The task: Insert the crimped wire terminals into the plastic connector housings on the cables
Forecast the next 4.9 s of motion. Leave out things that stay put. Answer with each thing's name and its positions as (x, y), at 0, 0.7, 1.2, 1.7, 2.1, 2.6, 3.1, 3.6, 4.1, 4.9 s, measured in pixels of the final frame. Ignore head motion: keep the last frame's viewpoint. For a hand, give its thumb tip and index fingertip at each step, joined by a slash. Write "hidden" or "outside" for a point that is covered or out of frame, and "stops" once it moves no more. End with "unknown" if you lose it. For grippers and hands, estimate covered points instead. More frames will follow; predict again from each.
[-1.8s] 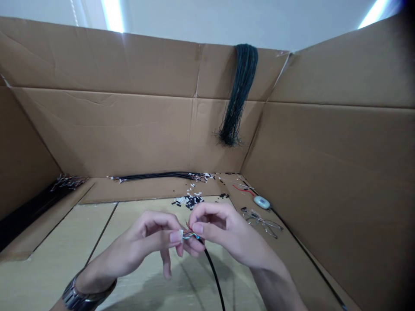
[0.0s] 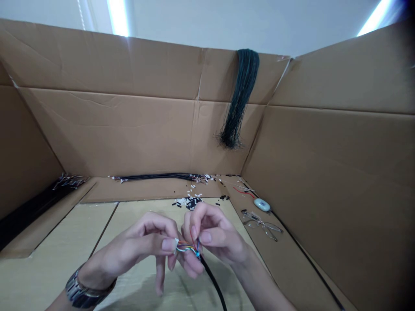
black cable with colored wires and white connector: (189, 249) (185, 243) (185, 239) (186, 241) (191, 243) (191, 242) (189, 243) (188, 244) (187, 245) (188, 236)
left hand: (180, 240)/(173, 264) (172, 236)/(167, 258) (174, 233)/(172, 256) (175, 237)/(183, 256) (185, 243)/(199, 259) (183, 240)/(194, 260) (179, 240)/(185, 260) (172, 239)/(183, 234) (177, 243)/(185, 242) (178, 235)/(182, 230)
right hand: (197, 240)/(196, 234) (195, 247)/(197, 243) (204, 240)/(193, 245) (199, 253)/(194, 261) (200, 251)/(195, 261) (203, 247)/(196, 261) (199, 246)/(196, 259) (204, 241)/(197, 252) (201, 242)/(193, 255) (199, 240)/(193, 249)

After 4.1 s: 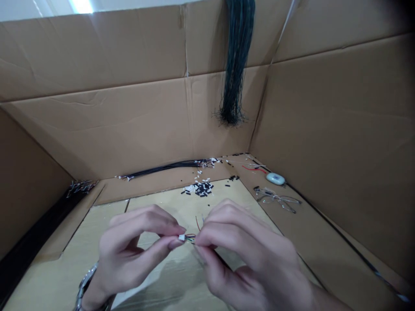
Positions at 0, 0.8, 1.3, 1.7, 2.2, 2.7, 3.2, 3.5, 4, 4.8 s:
black cable with colored wires and white connector: (190, 238) (190, 229) (187, 228) (186, 227) (190, 255) (185, 258) (185, 240) (186, 235) (188, 235) (189, 245)
left hand: (180, 236)/(187, 235) (180, 229)/(183, 223) (172, 225)/(183, 230) (173, 225)/(180, 228) (187, 259)/(175, 262) (182, 252)/(176, 291) (178, 244)/(186, 239) (175, 233)/(184, 235) (172, 231)/(181, 234) (183, 243)/(193, 230)
right hand: (205, 233)/(196, 250) (203, 230)/(196, 243) (196, 230)/(191, 240) (192, 226)/(188, 232) (199, 257)/(189, 266) (198, 246)/(192, 268) (198, 235)/(190, 246) (200, 231)/(188, 241) (180, 235)/(190, 243) (194, 246)/(198, 263)

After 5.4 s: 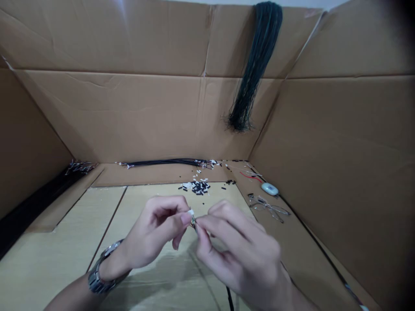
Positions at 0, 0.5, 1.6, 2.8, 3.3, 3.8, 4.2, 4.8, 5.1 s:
black cable with colored wires and white connector: (194, 223) (192, 220) (191, 207) (198, 259) (193, 227) (188, 229) (187, 227) stops
left hand: (191, 211)/(179, 235) (191, 209)/(183, 232) (180, 202)/(178, 201) (181, 244)/(177, 259) (186, 207)/(187, 218) (189, 214)/(168, 241) (188, 212)/(170, 242) (186, 210)/(167, 238) (185, 212)/(166, 238)
right hand: (205, 224)/(196, 234) (193, 232)/(196, 230) (202, 212)/(192, 219) (187, 243)/(186, 241) (192, 224)/(200, 232) (196, 229)/(191, 244) (194, 232)/(191, 249) (189, 230)/(194, 252) (189, 228)/(193, 247)

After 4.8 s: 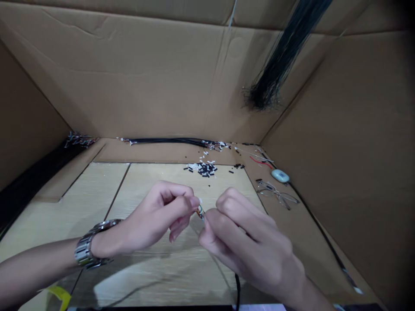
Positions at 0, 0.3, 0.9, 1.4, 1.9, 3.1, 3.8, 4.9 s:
black cable with colored wires and white connector: (200, 213) (200, 212) (199, 210) (197, 209) (198, 209) (201, 204) (227, 194) (196, 146)
left hand: (202, 197)/(178, 225) (200, 198)/(176, 225) (198, 198)/(177, 224) (195, 200)/(176, 223) (196, 199)/(178, 226) (206, 185)/(203, 189) (224, 183)/(214, 191) (182, 135)/(189, 144)
right hand: (204, 219)/(209, 242) (203, 216)/(208, 237) (203, 212)/(206, 231) (208, 210)/(205, 229) (203, 210)/(199, 219) (194, 224)/(194, 232) (231, 181)/(220, 195) (200, 122)/(196, 129)

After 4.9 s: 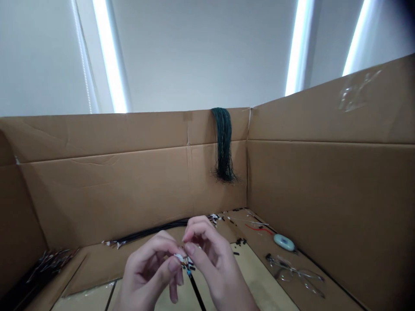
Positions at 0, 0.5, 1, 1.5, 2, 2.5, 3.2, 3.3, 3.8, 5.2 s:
black cable with colored wires and white connector: (187, 264) (184, 264) (173, 248) (173, 270) (176, 266) (171, 272) (173, 271) (173, 269) stops
left hand: (174, 255)/(181, 261) (175, 249)/(177, 258) (173, 230)/(170, 242) (168, 255)/(175, 252) (166, 252)/(167, 259) (168, 265)/(164, 278) (168, 257)/(164, 271) (168, 257)/(162, 271) (169, 251)/(162, 265) (169, 252)/(162, 266)
right hand: (185, 241)/(184, 245) (182, 251)/(187, 262) (179, 253)/(169, 258) (174, 257)/(172, 273) (181, 263)/(173, 267) (177, 264)/(175, 278) (178, 263)/(177, 281) (177, 261)/(178, 280) (173, 253)/(176, 270) (171, 255)/(173, 270)

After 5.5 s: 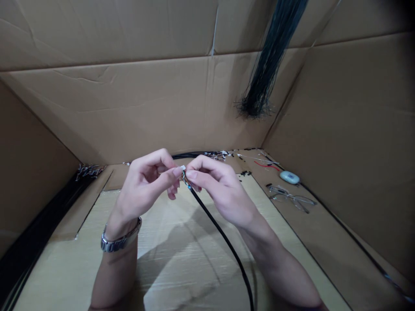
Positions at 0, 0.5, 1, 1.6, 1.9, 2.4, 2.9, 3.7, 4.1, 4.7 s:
black cable with colored wires and white connector: (186, 180) (186, 181) (184, 177) (188, 185) (185, 188) (182, 186) (184, 184) (184, 181) (178, 184) (182, 186)
left hand: (185, 168)/(175, 180) (185, 171)/(173, 182) (178, 165)/(172, 179) (186, 174)/(176, 192) (183, 176)/(166, 198) (178, 172)/(163, 197) (181, 172)/(167, 196) (183, 172)/(165, 196) (173, 171)/(158, 197) (177, 173)/(162, 199)
right hand: (184, 171)/(189, 184) (187, 172)/(187, 186) (190, 175)/(183, 178) (193, 180)/(192, 197) (192, 186)/(193, 202) (192, 187)/(194, 202) (189, 185)/(195, 200) (187, 179)/(191, 195) (180, 184)/(187, 190) (187, 184)/(196, 205)

